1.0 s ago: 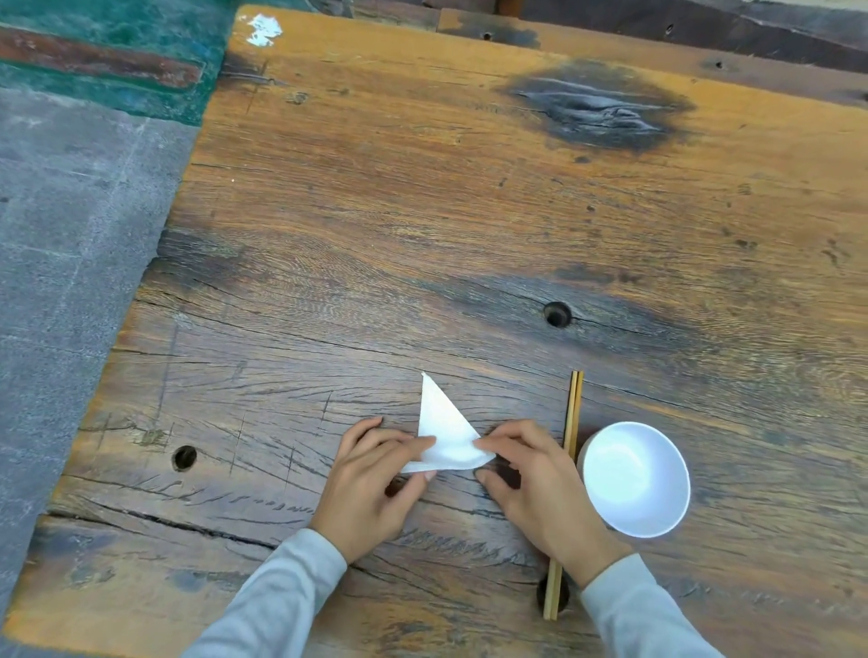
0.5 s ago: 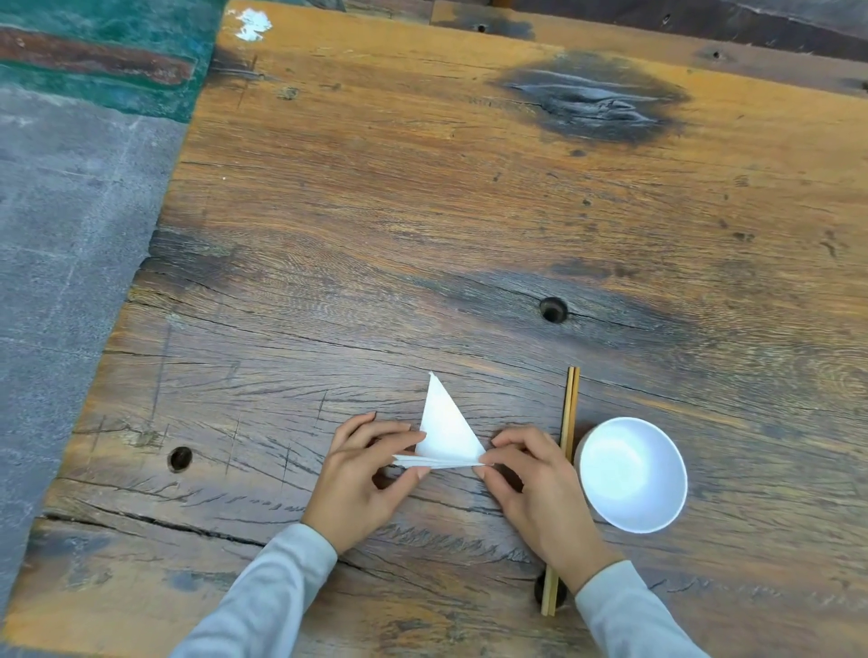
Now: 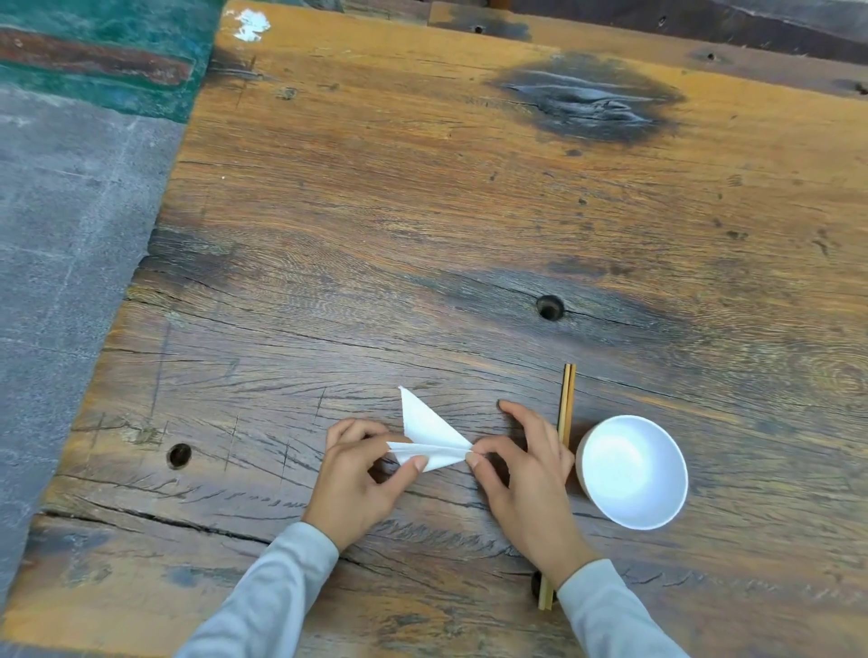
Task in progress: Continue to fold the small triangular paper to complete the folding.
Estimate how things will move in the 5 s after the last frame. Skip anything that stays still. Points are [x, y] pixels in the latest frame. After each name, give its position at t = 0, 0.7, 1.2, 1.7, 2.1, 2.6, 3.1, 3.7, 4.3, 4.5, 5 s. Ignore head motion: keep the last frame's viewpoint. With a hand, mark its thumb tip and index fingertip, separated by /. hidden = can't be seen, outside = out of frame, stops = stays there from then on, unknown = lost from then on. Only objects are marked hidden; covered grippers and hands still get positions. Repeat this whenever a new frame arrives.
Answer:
left hand: [422, 460]/[410, 454] [415, 410]/[401, 437] [415, 402]/[402, 425] [416, 401]/[397, 426] [417, 400]/[396, 424] [418, 400]/[384, 407] [411, 403]/[416, 402] [456, 449]/[408, 413] [437, 443]/[412, 410] [402, 457]/[401, 411] [493, 505]/[477, 446]
right hand: [471, 460]/[472, 457] [469, 450]/[474, 450] [470, 450]/[475, 450] [469, 451]/[474, 450] [470, 450]/[475, 451] [472, 450]/[485, 438] [485, 453]/[468, 445] [478, 481]/[470, 451] [480, 486]/[471, 449] [480, 485]/[472, 448] [481, 493]/[474, 452]

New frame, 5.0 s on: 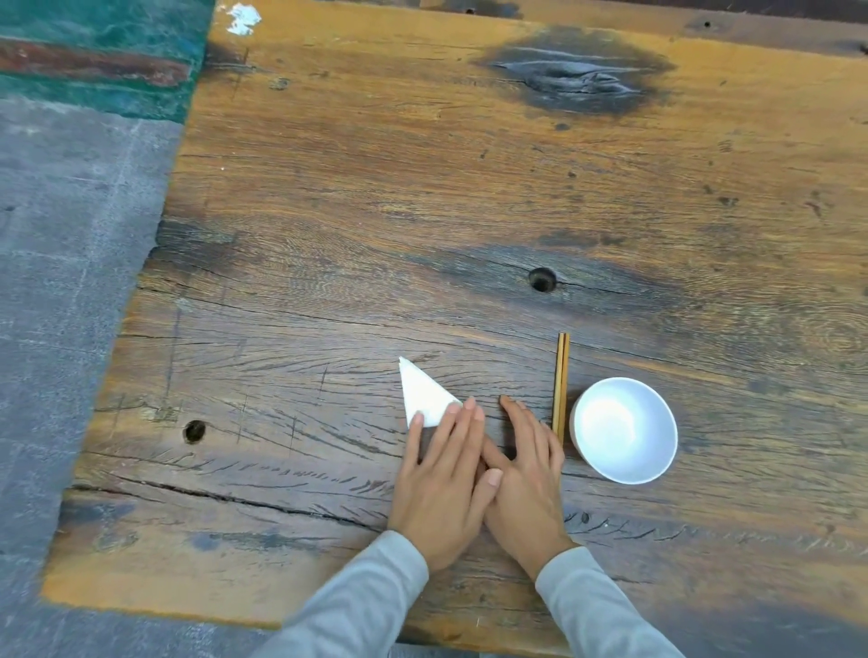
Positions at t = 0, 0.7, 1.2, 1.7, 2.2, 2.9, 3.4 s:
white folded triangular paper napkin: [427, 397] [435, 399] [433, 398] [434, 395] [457, 420] [467, 423] [469, 425]
left hand: [492, 465]/[475, 412] [428, 457]/[413, 399] [432, 453]/[414, 395] [493, 436]/[466, 414] [440, 462]/[468, 458] [448, 484]/[432, 433] [443, 484]/[431, 433]
right hand: [481, 456]/[473, 418] [479, 451]/[470, 417] [481, 452]/[471, 419] [461, 502]/[475, 445] [476, 475]/[468, 425] [459, 492]/[492, 436] [460, 491]/[504, 442]

